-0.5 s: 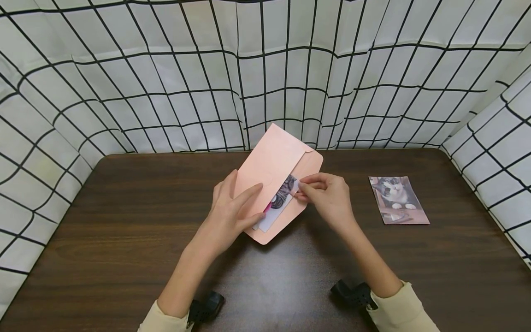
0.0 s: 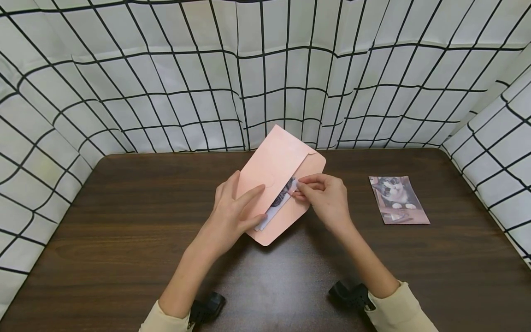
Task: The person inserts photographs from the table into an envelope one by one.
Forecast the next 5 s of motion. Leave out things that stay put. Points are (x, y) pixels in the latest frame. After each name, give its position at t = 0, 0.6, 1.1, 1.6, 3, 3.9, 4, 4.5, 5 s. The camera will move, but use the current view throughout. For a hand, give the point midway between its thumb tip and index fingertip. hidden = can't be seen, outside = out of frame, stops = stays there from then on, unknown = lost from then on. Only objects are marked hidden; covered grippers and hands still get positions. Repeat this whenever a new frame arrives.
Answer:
pink envelope: (277, 181) (278, 182) (280, 183) (282, 184) (269, 177) stops
tabby cat photo with pale background: (277, 202) (277, 203) (279, 203) (280, 204) (269, 196) stops
left hand: (254, 204) (254, 203) (256, 205) (257, 206) (245, 200) (243, 199) unknown
right hand: (287, 183) (287, 182) (289, 180) (289, 179) (299, 175) (315, 171) (317, 170) (329, 169) (340, 167)

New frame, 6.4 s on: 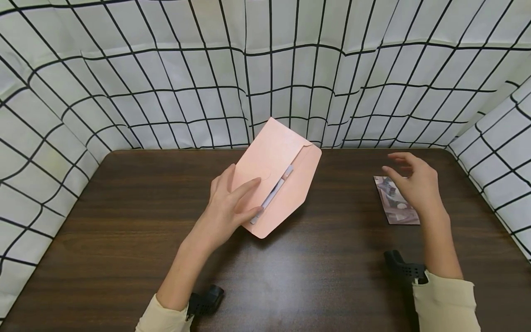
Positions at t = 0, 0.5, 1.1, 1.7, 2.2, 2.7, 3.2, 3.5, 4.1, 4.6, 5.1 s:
gray and white cat photo with pink background: (401, 201) (401, 201) (401, 201) (401, 201) (401, 201) (402, 199) (401, 199) (399, 199) (398, 198) (394, 196) (390, 196)
right hand: (375, 162) (389, 162) (400, 167) (403, 173) (402, 177) (400, 181) (402, 181) (403, 179) (406, 173) stops

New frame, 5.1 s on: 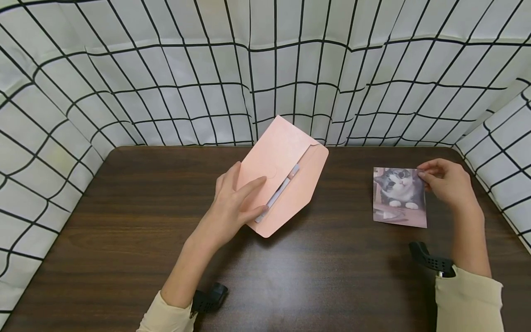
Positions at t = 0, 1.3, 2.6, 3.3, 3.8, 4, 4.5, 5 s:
gray and white cat photo with pink background: (399, 196) (387, 191) (368, 185) (359, 183) (356, 183) (355, 183) (351, 187) (339, 193)
right hand: (407, 172) (397, 166) (385, 164) (378, 161) (376, 161) (376, 161) (370, 162) (356, 166)

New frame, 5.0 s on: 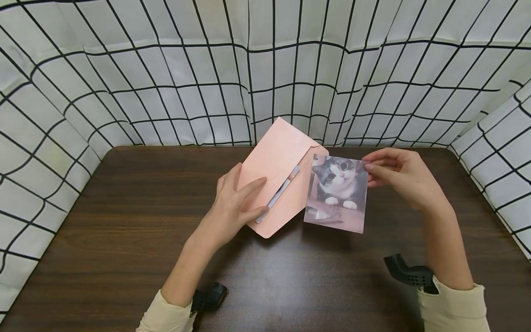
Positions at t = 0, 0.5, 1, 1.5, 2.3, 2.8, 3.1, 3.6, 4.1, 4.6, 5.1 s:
gray and white cat photo with pink background: (336, 193) (330, 199) (325, 203) (316, 202) (301, 199) (298, 198) (296, 198) (294, 198) (292, 198) stops
right hand: (353, 166) (343, 170) (337, 173) (331, 174) (321, 176) (318, 177) (316, 177) (314, 178) (311, 179) (307, 180) (303, 180)

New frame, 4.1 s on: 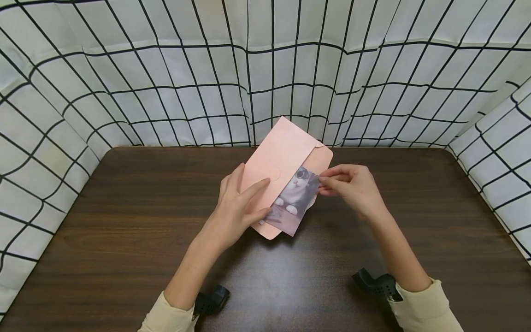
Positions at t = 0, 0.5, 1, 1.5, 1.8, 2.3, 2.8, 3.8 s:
pink envelope: (284, 174) (285, 174) (287, 175) (289, 176) (290, 177) (292, 178) (292, 179) (292, 194)
right hand: (310, 179) (306, 180) (302, 181) (299, 181) (298, 183) (296, 182) (296, 181) (307, 183)

